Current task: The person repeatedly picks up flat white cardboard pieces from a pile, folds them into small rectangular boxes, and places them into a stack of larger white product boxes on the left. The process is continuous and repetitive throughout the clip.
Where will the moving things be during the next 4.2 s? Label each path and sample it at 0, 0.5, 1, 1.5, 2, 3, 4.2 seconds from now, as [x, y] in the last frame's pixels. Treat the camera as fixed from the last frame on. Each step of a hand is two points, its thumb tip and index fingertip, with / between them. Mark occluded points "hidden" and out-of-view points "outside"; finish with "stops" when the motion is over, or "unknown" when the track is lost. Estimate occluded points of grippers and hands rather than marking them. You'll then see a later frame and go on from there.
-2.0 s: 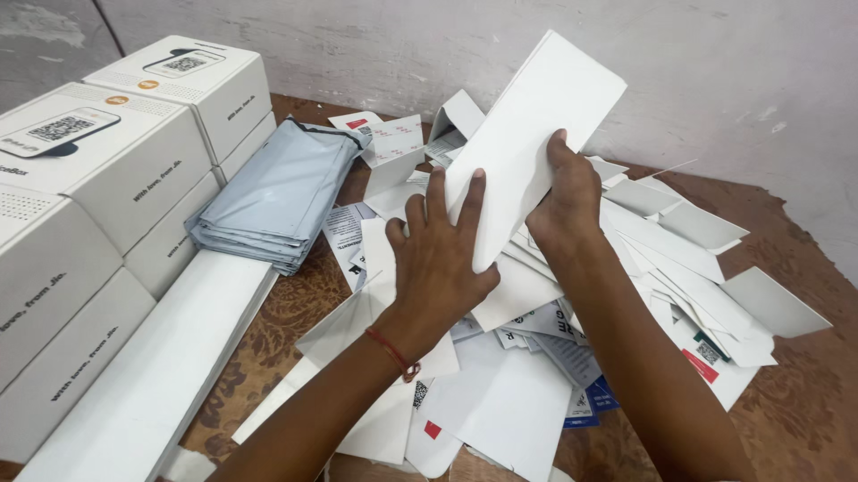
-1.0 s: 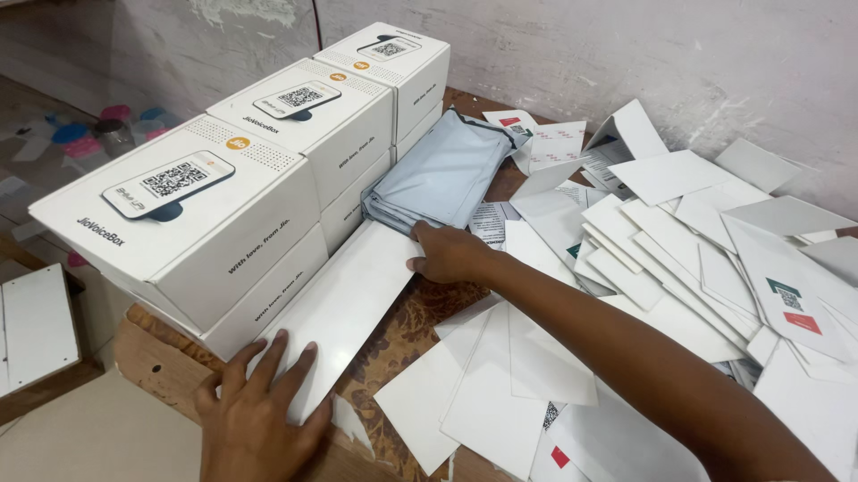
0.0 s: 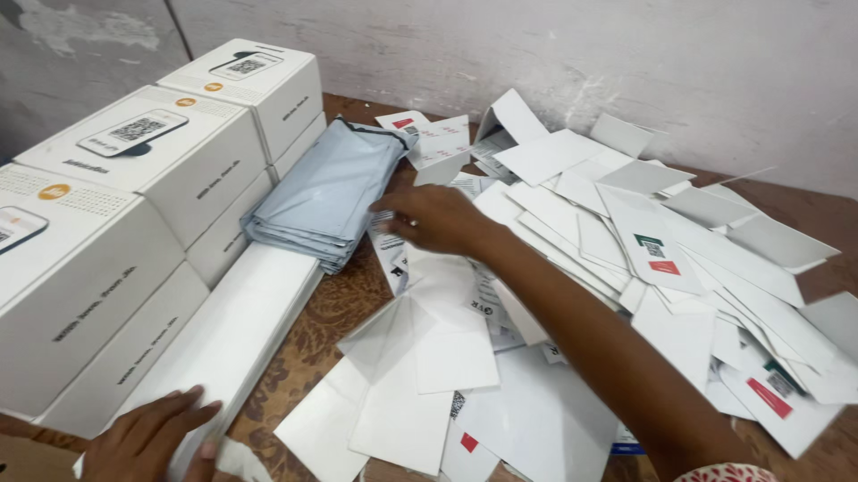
bunch of long white cardboard pieces: [219, 348] [234, 325] stops
bunch of long white cardboard pieces: hidden [559, 283] [562, 292] [556, 284] [538, 289] [557, 227] [623, 165]
left hand: [212, 434]/[209, 402] [536, 319]/[509, 314] [523, 265]/[495, 243] [528, 303]/[482, 243] [531, 299]/[475, 255] [545, 209]/[511, 183] [595, 189]/[553, 113]
right hand: [389, 231]/[379, 212] [557, 247]/[569, 215] [530, 332]/[537, 272] [477, 375]/[460, 322] [549, 351]/[577, 316] [592, 212]/[599, 161] [614, 154]/[635, 130]

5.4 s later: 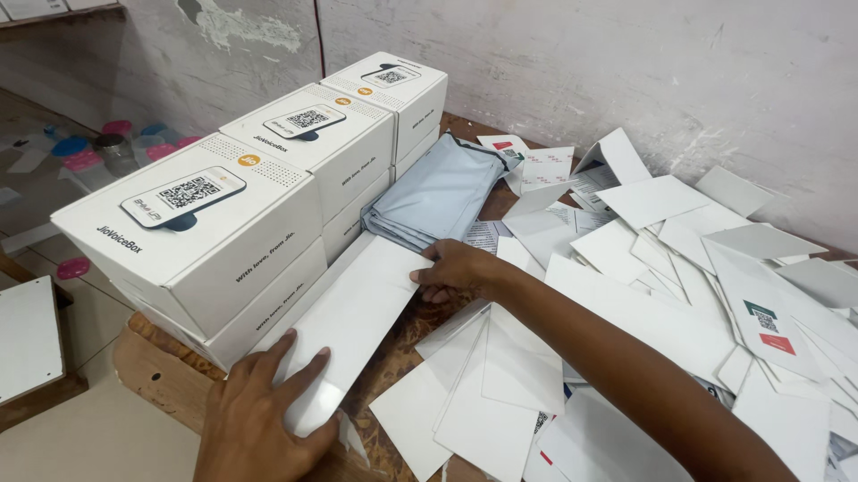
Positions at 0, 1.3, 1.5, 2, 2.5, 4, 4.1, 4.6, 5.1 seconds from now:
bunch of long white cardboard pieces: [346, 328] [355, 311] [380, 312] stops
bunch of long white cardboard pieces: hidden [599, 308] [599, 308] [609, 307] [588, 312] [785, 201] [737, 235] [751, 200] [449, 248]
left hand: [328, 419]/[323, 350] [353, 387]/[354, 352] [450, 370]/[449, 336] [598, 254]/[573, 246] [568, 310]/[542, 298] [712, 236]/[685, 196] [702, 242]/[673, 208] [665, 342]/[653, 244] [434, 363]/[404, 277]
right hand: [414, 276]/[427, 261] [531, 246]/[526, 233] [635, 283]/[634, 264] [643, 297]/[665, 269] [626, 312]/[676, 307] [781, 219]/[793, 197] [728, 240]/[756, 217] [728, 221]/[705, 211] [513, 204]/[514, 187]

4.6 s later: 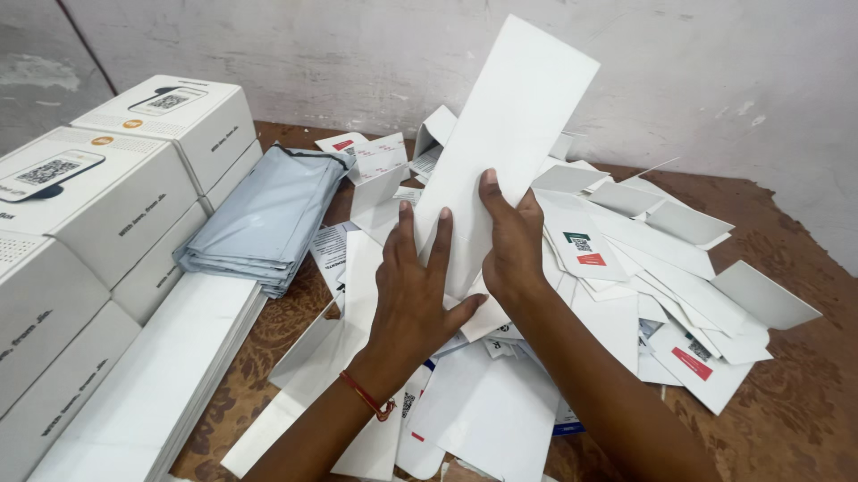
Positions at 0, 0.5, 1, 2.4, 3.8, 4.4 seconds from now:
bunch of long white cardboard pieces: [499, 154] [240, 274] [170, 388] [164, 369] stops
bunch of long white cardboard pieces: hidden hidden hidden [492, 269] [471, 294] [439, 288]
left hand: [478, 299]/[436, 214] [248, 400]/[182, 321] outside/[118, 439] [229, 450]/[209, 420] [431, 330]/[409, 300] [411, 300]/[420, 294]
right hand: [489, 177]/[481, 172] [299, 210]/[311, 191] [244, 314]/[264, 271] [455, 254]/[458, 222] [451, 298]/[465, 268] [412, 305]/[425, 277]

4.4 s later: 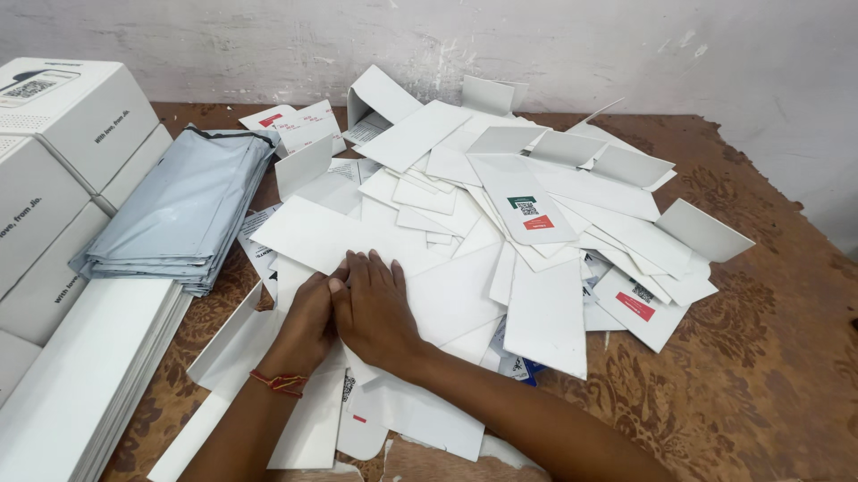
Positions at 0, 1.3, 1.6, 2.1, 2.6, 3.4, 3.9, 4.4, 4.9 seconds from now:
bunch of long white cardboard pieces: [369, 261] [349, 266] [328, 257] [324, 87] [390, 157] [210, 208] [48, 410] [8, 426] [46, 421]
left hand: [342, 278]/[354, 270] [337, 269]/[333, 264] [324, 259]/[326, 250] [317, 78]/[249, 53] [375, 158]/[385, 150] [232, 340]/[197, 266] outside/[17, 465] outside/[61, 474] outside/[78, 476]
right hand: [334, 285]/[350, 252] [405, 290]/[422, 248] [390, 280]/[424, 231] [414, 171]/[422, 137] [401, 187]/[415, 150] [263, 170]/[252, 184] [137, 301]/[157, 264] [152, 331]/[144, 295] [210, 253]/[212, 235]

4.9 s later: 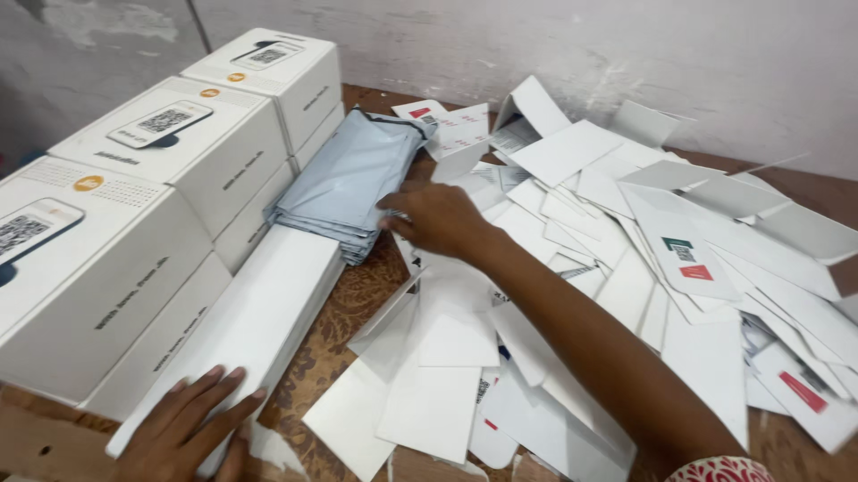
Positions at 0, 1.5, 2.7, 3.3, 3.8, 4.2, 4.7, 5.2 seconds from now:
bunch of long white cardboard pieces: [241, 337] [258, 308] stops
bunch of long white cardboard pieces: hidden [556, 262] [544, 257] [531, 253] [515, 276] [534, 288] [506, 323] [416, 327]
few white cardboard strips: hidden [638, 408] [638, 408] [570, 379] [590, 369] [589, 196] [638, 194] [705, 198]
left hand: [239, 427]/[252, 391] [530, 234]/[514, 252] [505, 259]/[501, 264] [517, 265]/[507, 270] [491, 223]/[498, 268] [543, 278]/[522, 271] [503, 314]/[474, 291] [405, 370]/[372, 327]
right hand: [387, 228]/[387, 212] [589, 298]/[587, 252] [537, 301]/[555, 251] [551, 310]/[582, 257] [582, 316]/[579, 260] [650, 193]/[648, 201] [706, 204]/[696, 205] [782, 213]/[759, 217]

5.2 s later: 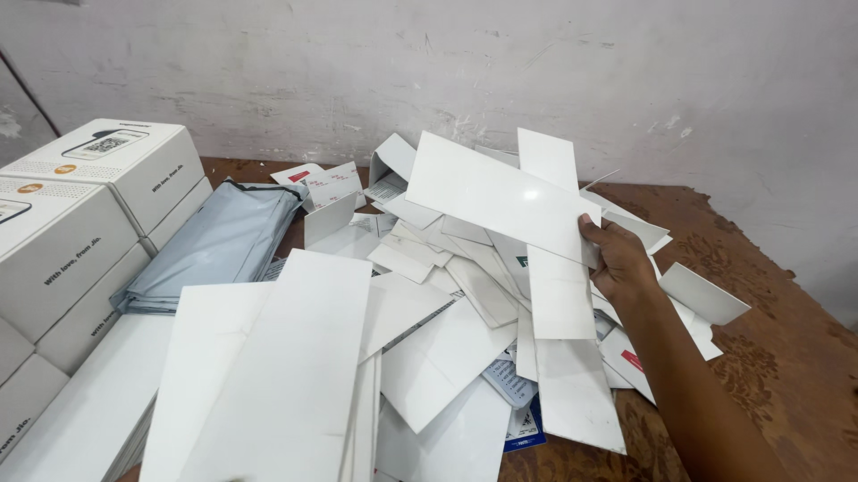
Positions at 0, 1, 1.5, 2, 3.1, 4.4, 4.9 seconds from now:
bunch of long white cardboard pieces: [282, 388] [327, 359] [460, 167] [452, 202] [285, 283] [61, 450] [72, 433]
few white cardboard strips: [530, 214] [393, 219] [461, 167] [452, 201] [280, 284] [59, 450] [72, 433]
left hand: [263, 436]/[238, 399] [295, 446]/[271, 411] [437, 253]/[415, 208] [467, 227]/[429, 186] [288, 395]/[250, 301] outside outside
right hand: [585, 216]/[578, 222] [393, 234]/[385, 241] [487, 108]/[536, 61] [436, 183]/[459, 145] [333, 227]/[337, 226] [186, 350]/[165, 344] [263, 299]/[251, 282]

